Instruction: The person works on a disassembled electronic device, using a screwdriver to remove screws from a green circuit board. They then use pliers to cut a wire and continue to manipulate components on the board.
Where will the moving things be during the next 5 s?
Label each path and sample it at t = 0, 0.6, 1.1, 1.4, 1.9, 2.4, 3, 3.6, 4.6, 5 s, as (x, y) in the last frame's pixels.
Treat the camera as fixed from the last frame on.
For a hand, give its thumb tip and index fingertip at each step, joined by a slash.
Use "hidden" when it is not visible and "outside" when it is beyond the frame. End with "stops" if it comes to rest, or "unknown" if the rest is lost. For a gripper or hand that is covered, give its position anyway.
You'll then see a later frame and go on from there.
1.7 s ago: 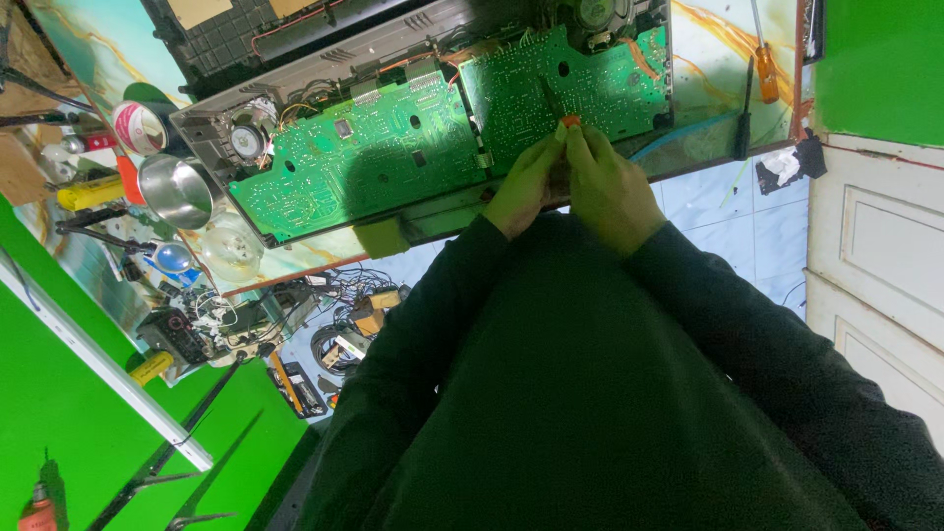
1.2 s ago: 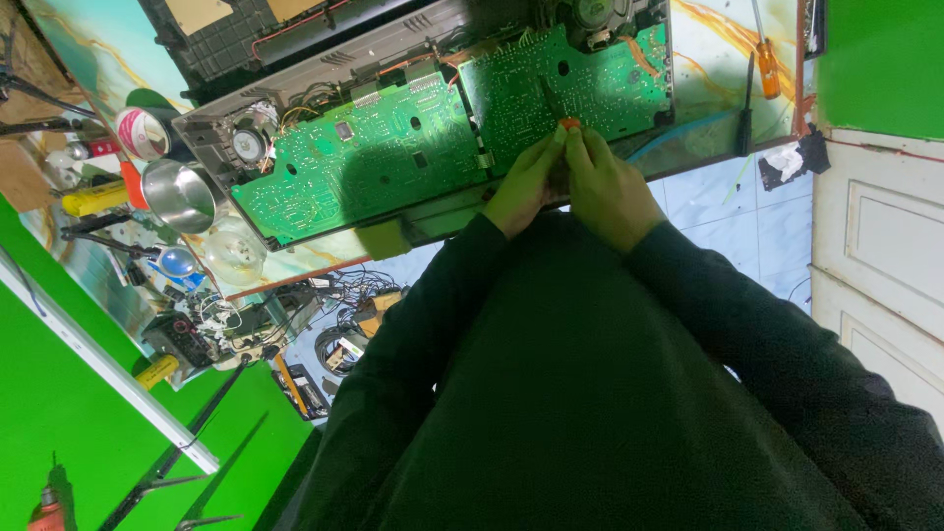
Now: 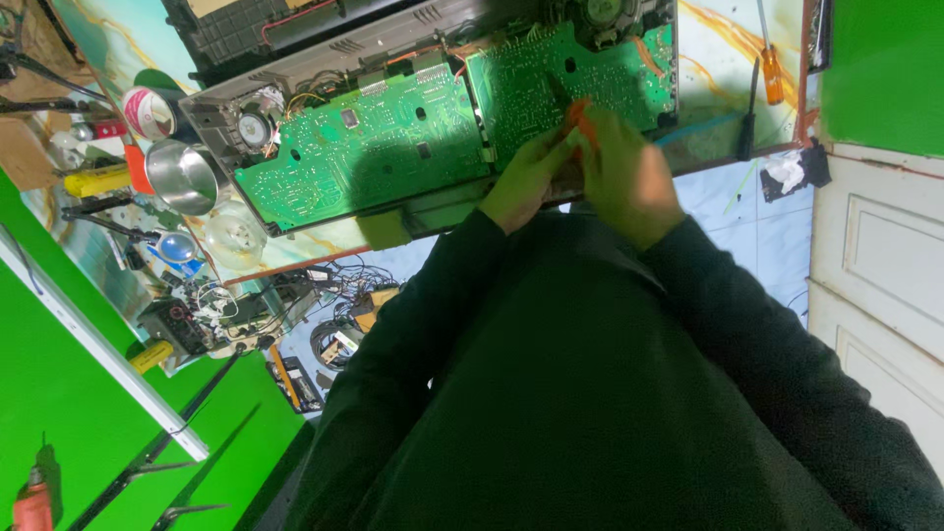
orange-handled needle-nose pliers: (578, 114) (584, 138) (619, 141) (624, 142) (693, 92) (690, 63) (699, 46) stops
left hand: (570, 137)/(590, 129) (587, 171)/(578, 149) (631, 173)/(616, 141) (631, 176)/(616, 148) (686, 139)/(674, 118) (692, 117)/(693, 86) (630, 145)/(615, 170) (486, 155)/(476, 150) (455, 157)/(448, 127) (446, 156)/(452, 134)
right hand: (589, 143)/(589, 109) (606, 165)/(605, 134) (661, 169)/(646, 137) (665, 174)/(646, 149) (711, 128)/(713, 114) (712, 95)/(710, 81) (706, 94)/(715, 99) (572, 126)/(579, 80) (541, 97)/(559, 43) (549, 76)/(557, 70)

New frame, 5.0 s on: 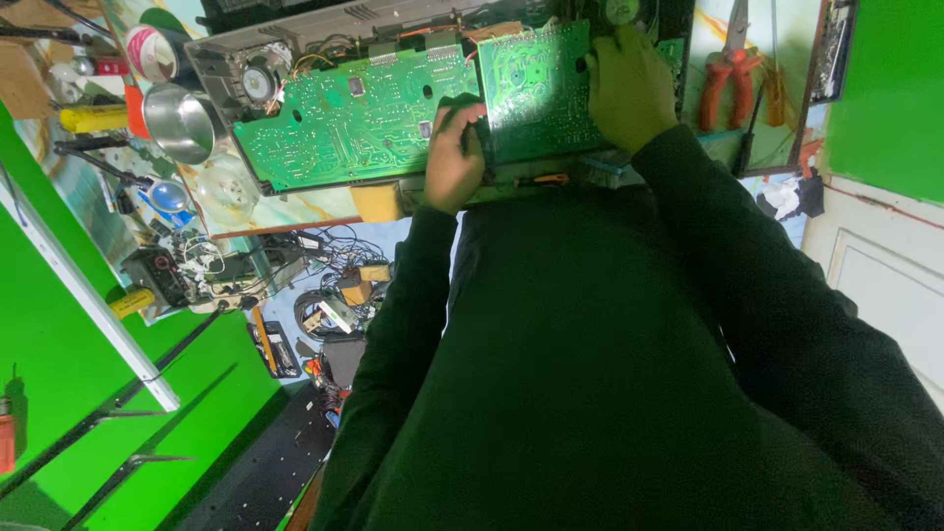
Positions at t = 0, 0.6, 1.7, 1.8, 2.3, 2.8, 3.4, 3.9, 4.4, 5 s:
left hand: (471, 130)/(480, 109) (488, 114)/(474, 108) (484, 102)/(479, 99) (484, 105)/(479, 102) (477, 102)/(478, 103) (479, 108)/(479, 107) (480, 104)/(476, 94) (501, 117)/(486, 88) (563, 73)/outside (534, 39)/(540, 24)
right hand: (590, 60)/(598, 55) (588, 73)/(594, 40) (678, 63)/(685, 35) (683, 55)/(686, 27) (689, 44)/(681, 43) (682, 42)/(683, 35) (677, 47)/(679, 41) (676, 44)/(678, 35) (685, 39)/(687, 37) (584, 25)/outside

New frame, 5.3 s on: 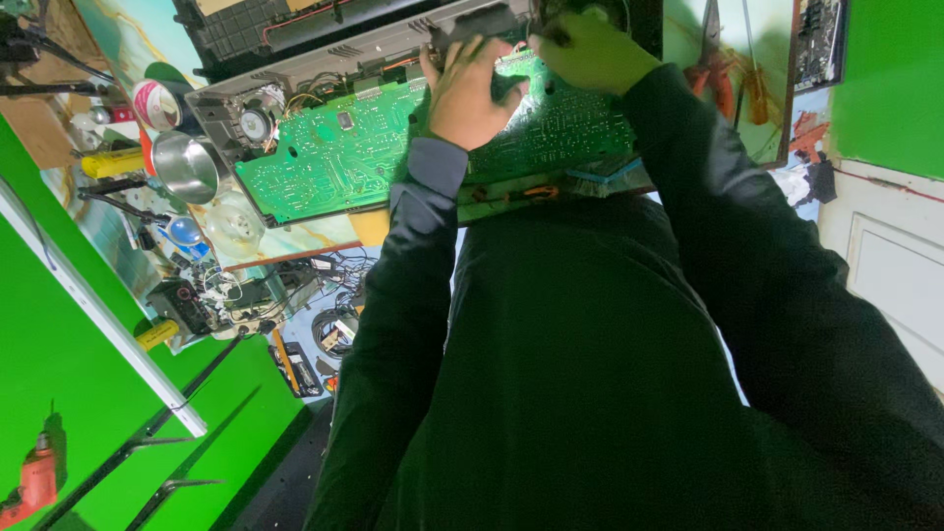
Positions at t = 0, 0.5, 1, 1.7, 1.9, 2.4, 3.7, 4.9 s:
left hand: (523, 86)/(505, 47) (505, 103)/(501, 54) (525, 116)/(504, 54) (526, 113)/(509, 53) (526, 113)/(509, 53) (528, 113)/(505, 47) (481, 165)/(471, 137) (463, 172)/(464, 156)
right hand: (540, 53)/(546, 38) (518, 74)/(532, 58) (526, 75)/(533, 50) (524, 79)/(534, 52) (534, 75)/(538, 69) (527, 65)/(532, 54) (656, 129)/(672, 120) (658, 129)/(676, 113)

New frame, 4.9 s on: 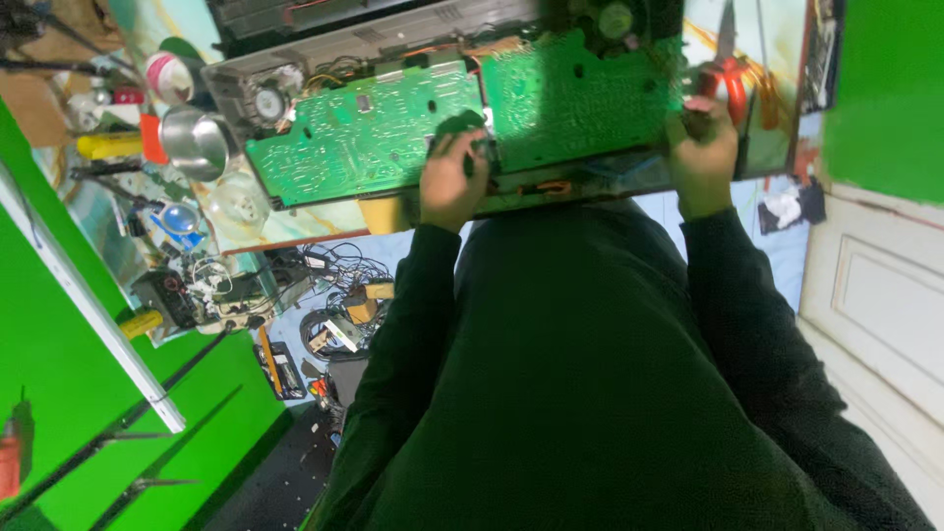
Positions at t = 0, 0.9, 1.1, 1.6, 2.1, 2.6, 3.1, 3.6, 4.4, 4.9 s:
long screwdriver with orange and black handle: (522, 190) (522, 190) (522, 190) (522, 190) (522, 190) (522, 190) (522, 190) (522, 190) (502, 233) (539, 277)
left hand: (479, 149)/(480, 134) (453, 168)/(452, 141) (460, 162)/(454, 141) (542, 160)/(535, 158) (655, 171)/(657, 162) (684, 201)/(675, 194) (622, 231)/(613, 226) (488, 250)/(482, 237) (452, 218)/(450, 209) (424, 270)/(432, 258)
right hand: (671, 116)/(689, 101) (496, 155)/(490, 120) (494, 154)/(493, 122) (605, 149)/(612, 161) (717, 166)/(718, 162) (768, 186)/(760, 179) (701, 206)/(697, 198) (550, 227)/(552, 214) (518, 226)/(517, 215) (490, 271)/(485, 273)

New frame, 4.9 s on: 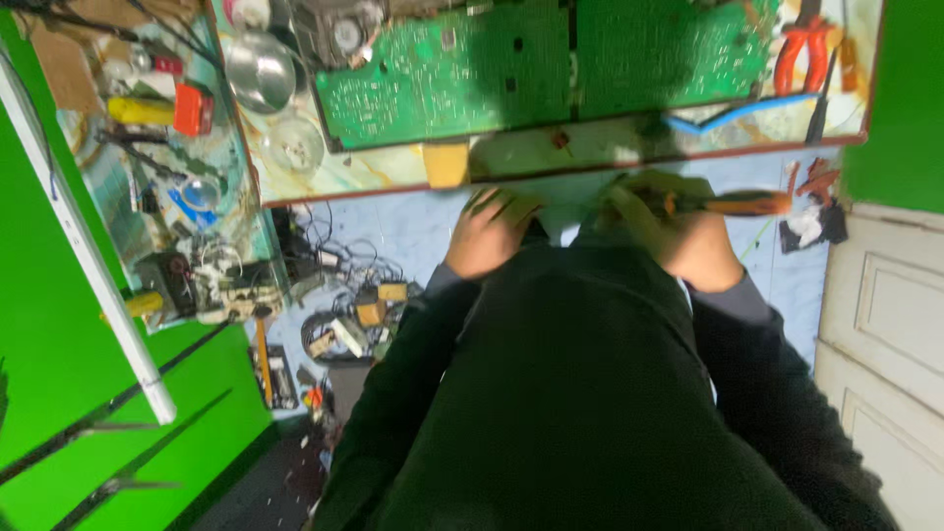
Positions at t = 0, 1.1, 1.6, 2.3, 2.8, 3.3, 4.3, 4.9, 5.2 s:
long screwdriver with orange and black handle: (676, 205) (667, 156) (664, 129) (670, 113) (666, 122) (662, 120) (588, 76) (581, 41) (570, 44)
left hand: (522, 220)/(539, 201) (534, 121)/(533, 87) (557, 75)/(555, 7) (563, 64)/(537, 2) (563, 66)/(536, 8) (566, 63)/(533, 14) (581, 53)/(600, 5) (560, 61)/(565, 48) (559, 62)/(562, 53)
right hand: (616, 203)/(606, 209) (567, 115)/(560, 97) (589, 54)/(587, 41) (595, 50)/(586, 32) (596, 59)/(586, 40) (595, 56)/(583, 36) (563, 81)/(562, 47) (595, 14)/outside (594, 16)/outside

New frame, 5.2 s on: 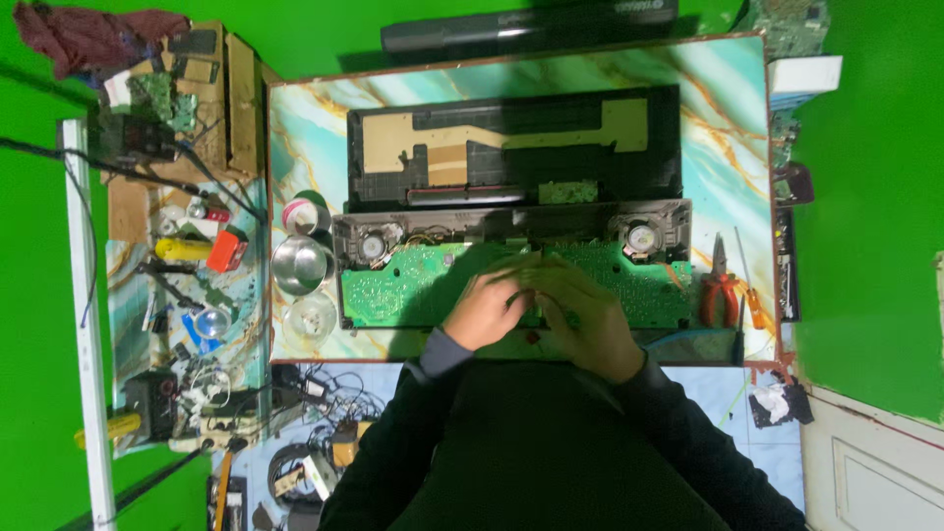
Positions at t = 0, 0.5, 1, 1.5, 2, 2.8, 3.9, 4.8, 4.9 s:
long screwdriver with orange and black handle: (531, 294) (537, 305) (532, 295) (530, 289) (537, 290) (531, 280) (534, 286) (547, 277) (547, 268)
left hand: (525, 298)/(528, 290) (529, 309)/(532, 287) (527, 300)/(524, 279) (519, 300)/(527, 276) (526, 300)/(529, 269) (527, 294)/(529, 261) (531, 294)/(527, 257) (540, 293)/(546, 262) (540, 287)/(550, 254)
right hand: (544, 301)/(533, 279) (529, 312)/(522, 293) (527, 308)/(519, 275) (521, 305)/(523, 274) (526, 303)/(532, 274) (530, 297)/(526, 274) (533, 297)/(525, 267) (540, 287)/(540, 256) (545, 276)/(546, 239)

